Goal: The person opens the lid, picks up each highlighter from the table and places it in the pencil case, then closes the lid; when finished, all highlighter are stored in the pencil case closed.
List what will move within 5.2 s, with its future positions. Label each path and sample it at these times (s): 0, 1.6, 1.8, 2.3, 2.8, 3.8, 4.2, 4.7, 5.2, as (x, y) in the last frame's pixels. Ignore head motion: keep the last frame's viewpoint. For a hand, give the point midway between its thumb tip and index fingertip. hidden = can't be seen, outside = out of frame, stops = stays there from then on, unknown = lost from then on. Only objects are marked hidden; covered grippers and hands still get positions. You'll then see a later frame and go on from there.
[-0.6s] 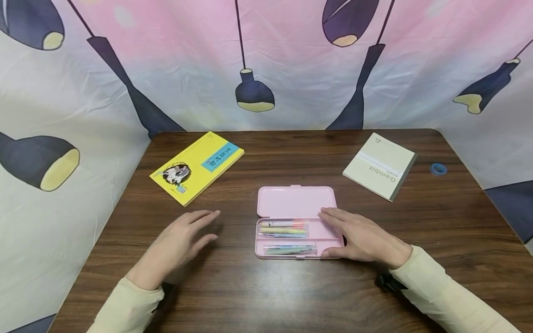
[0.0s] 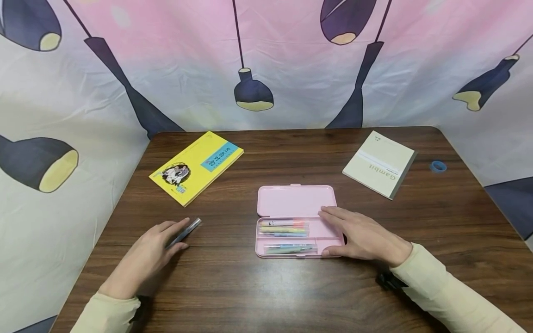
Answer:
blue-gray highlighter: (184, 233) (185, 233) (185, 234) (186, 234) (186, 234) (235, 231) (265, 232) (286, 238) (293, 243)
left hand: (180, 233) (178, 234) (177, 235) (178, 236) (178, 236) (223, 233) (249, 233) (271, 241) (279, 244)

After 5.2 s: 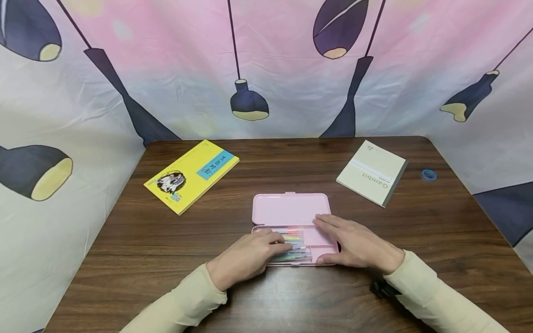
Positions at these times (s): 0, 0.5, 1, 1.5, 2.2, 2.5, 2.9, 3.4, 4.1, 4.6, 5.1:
pink pencil case with hinged lid: (292, 228) (292, 228) (292, 228) (292, 228) (292, 228) (292, 228) (292, 228) (292, 228) (292, 227) (292, 241) (293, 243)
left hand: (274, 251) (276, 253) (276, 253) (277, 253) (274, 252) (275, 244) (260, 203) (260, 200) (261, 200) (268, 226) (267, 252)

